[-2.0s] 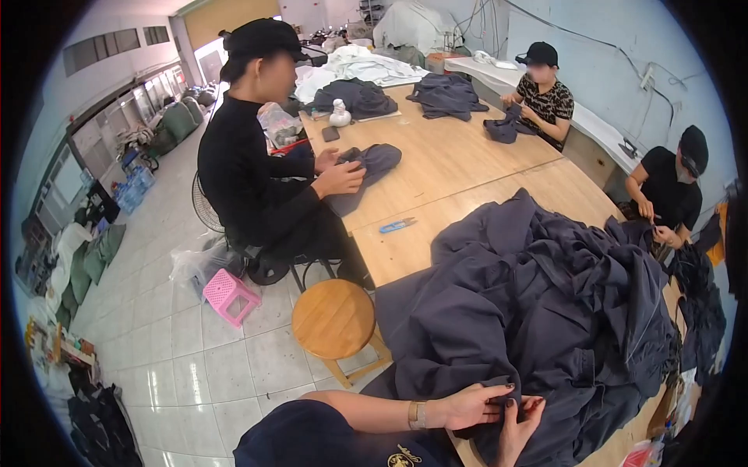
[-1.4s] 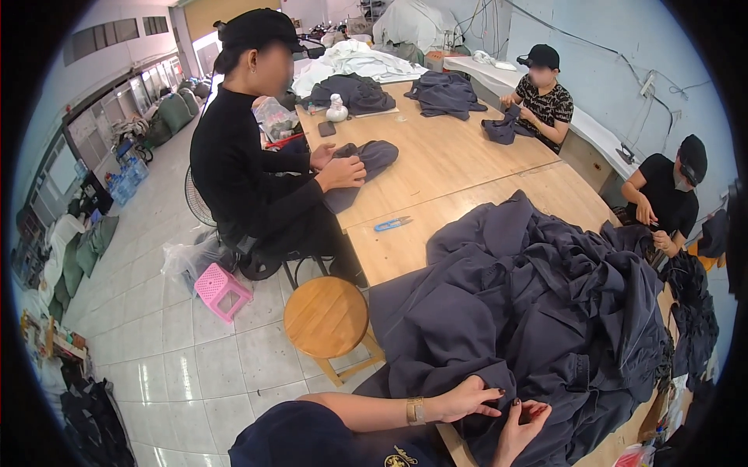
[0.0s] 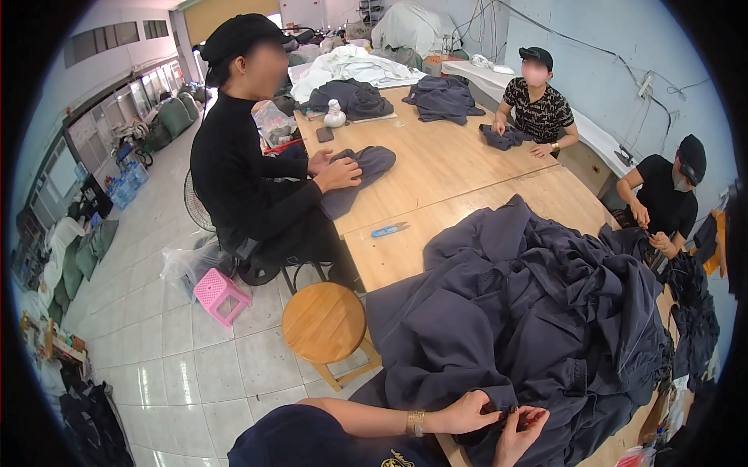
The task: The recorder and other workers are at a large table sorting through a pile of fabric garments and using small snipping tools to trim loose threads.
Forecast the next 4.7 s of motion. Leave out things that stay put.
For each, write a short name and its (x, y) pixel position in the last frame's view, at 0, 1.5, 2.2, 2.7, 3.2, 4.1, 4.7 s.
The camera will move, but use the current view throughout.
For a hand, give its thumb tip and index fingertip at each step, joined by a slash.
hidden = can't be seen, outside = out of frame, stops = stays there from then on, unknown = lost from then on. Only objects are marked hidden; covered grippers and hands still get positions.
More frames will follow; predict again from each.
red-handled thread snips: (529, 417) (520, 418) (525, 410) (544, 414) (526, 403) (510, 398) (508, 399)
dark gray shorts: (456, 368) (459, 362) (462, 355) (483, 378) (479, 375) (480, 365) (479, 366)
left hand: (498, 414)/(496, 410) (486, 415)/(490, 408) (494, 407)/(504, 405) (506, 397)/(514, 397) (499, 387)/(508, 385) stops
right hand: (515, 409)/(525, 413) (500, 409)/(515, 419) (505, 403)/(518, 409) (520, 405)/(529, 408) (514, 403)/(521, 408) (503, 399)/(511, 407) (500, 402)/(509, 409)

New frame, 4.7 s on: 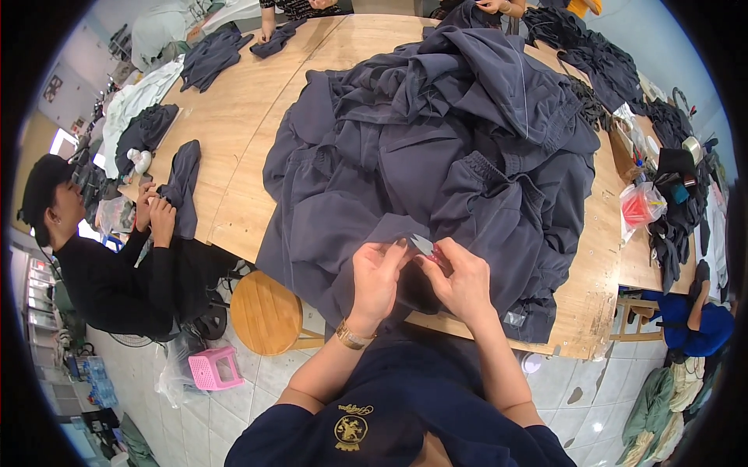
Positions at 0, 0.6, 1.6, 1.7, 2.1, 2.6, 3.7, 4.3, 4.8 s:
red-handled thread snips: (429, 250) (431, 241) (460, 260) (449, 260) (460, 264) (459, 266) (440, 264) (455, 263) (454, 242)
left hand: (401, 242)/(411, 235) (406, 243)/(415, 236) (406, 244)/(425, 250) (406, 248)/(423, 255) (410, 248)/(428, 250) (414, 251)/(427, 244) (415, 252)/(426, 249) (413, 250)/(425, 243) (410, 244)/(413, 240)
right hand: (423, 259)/(439, 257) (425, 252)/(441, 250) (440, 248)/(440, 237) (436, 251)/(435, 239) (439, 250)/(442, 241) (436, 252)/(442, 244) (431, 258)/(439, 255) (438, 255)/(446, 253) (440, 250)/(449, 247)

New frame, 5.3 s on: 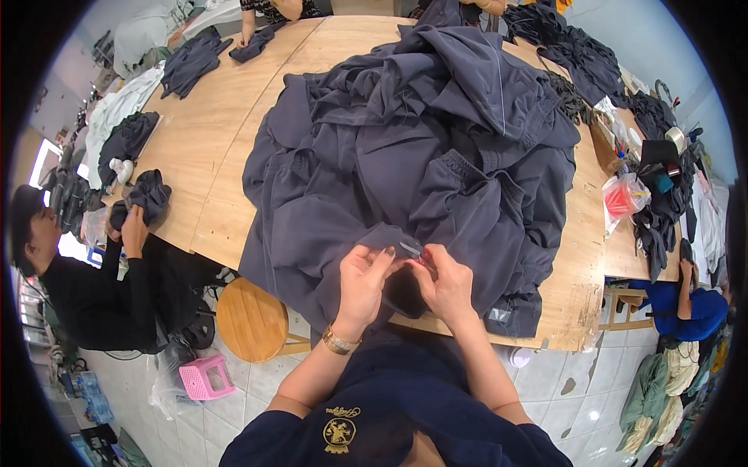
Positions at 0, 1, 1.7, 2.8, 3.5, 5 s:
red-handled thread snips: (418, 253) (425, 265) (423, 258) (426, 257) (425, 259) (453, 240)
left hand: (389, 250)/(395, 239) (396, 257)/(407, 249) (385, 250)/(393, 240) (390, 254)/(394, 242) (385, 250)/(385, 237) (400, 267)/(404, 243)
right hand: (411, 262)/(425, 255) (415, 268)/(421, 267) (413, 264)/(429, 266) (418, 262)/(423, 247) (413, 264)/(428, 266) (427, 249)/(441, 248)

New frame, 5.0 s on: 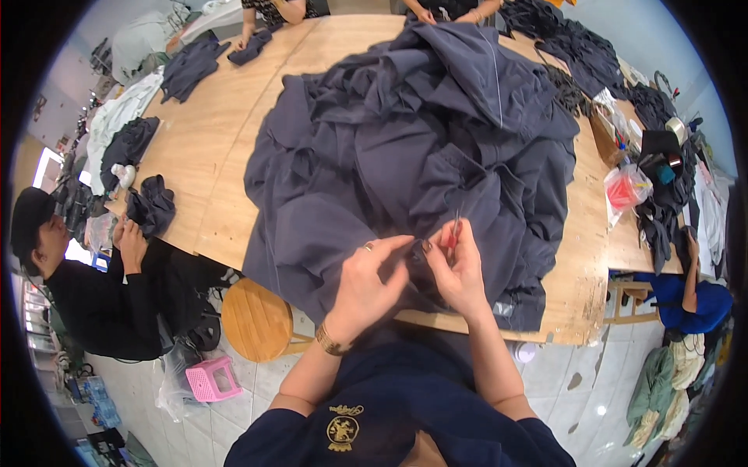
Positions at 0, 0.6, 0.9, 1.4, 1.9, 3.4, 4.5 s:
red-handled thread snips: (453, 233) (454, 236) (427, 241) (455, 222) (451, 220) (419, 245) (423, 239)
dark gray shorts: (351, 251) (362, 257) (363, 257) (368, 259) (369, 265) (368, 265) (363, 260)
left hand: (401, 262)/(404, 238) (385, 239)/(392, 227) (389, 244)/(397, 220) (402, 253)/(407, 243) (400, 241)/(399, 240) (397, 232)/(400, 232) (385, 229)/(383, 204)
right hand: (428, 243)/(441, 242) (423, 244)/(436, 236) (409, 253)/(425, 242) (417, 239)/(439, 234) (440, 230)/(445, 236) (422, 247)/(427, 252) (417, 249)/(434, 239)

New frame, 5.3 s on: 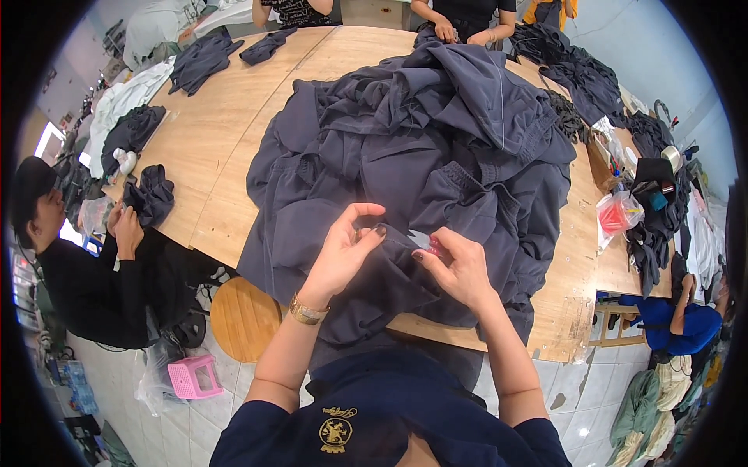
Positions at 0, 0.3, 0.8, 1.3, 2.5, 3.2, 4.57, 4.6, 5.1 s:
red-handled thread snips: (428, 243) (417, 250) (417, 249) (443, 222) (442, 227) (520, 205) (524, 247) (524, 251) (506, 279)
dark gray shorts: (362, 263) (362, 263) (362, 263) (364, 263) (363, 263) (400, 245) (394, 265) (394, 265) (388, 272)
left hand: (384, 233)/(384, 212) (381, 231)/(384, 213) (383, 232)/(386, 215) (384, 231)/(385, 210) (383, 227)/(387, 209) (314, 228)/(302, 211) (343, 329)/(334, 318) (342, 330)/(333, 317) (340, 325)/(330, 309)
right hand: (415, 255)/(436, 250) (413, 262)/(431, 253) (410, 260)/(429, 252) (417, 247)/(435, 239) (412, 250)/(435, 243) (510, 196)/(520, 205) (492, 265)/(510, 263) (491, 267)/(509, 265) (485, 286)/(504, 284)

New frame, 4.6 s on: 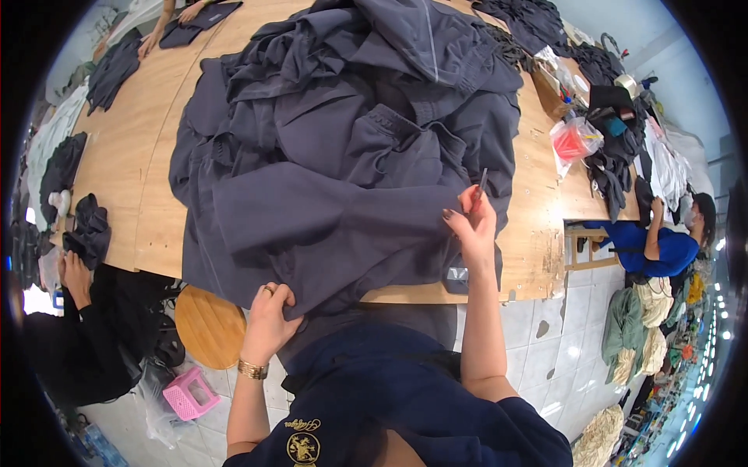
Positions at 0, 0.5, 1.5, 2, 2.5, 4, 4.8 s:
red-handled thread snips: (479, 191) (464, 225) (482, 182) (436, 170) (397, 195) (376, 218) (370, 215)
dark gray shorts: (335, 233) (329, 243) (354, 189) (371, 166) (367, 170) (359, 185) (358, 182)
left hand: (301, 314)/(287, 304) (297, 311)/(281, 297) (272, 199)/(280, 203) (359, 178)/(346, 154) (346, 192)/(342, 171) (343, 202)/(336, 194) (341, 202)/(335, 195)
right hand: (444, 215)/(464, 210) (442, 237)/(463, 231) (444, 172)/(468, 182) (400, 175)/(418, 176) (382, 203)/(394, 207) (364, 226)/(381, 224) (360, 225)/(376, 221)

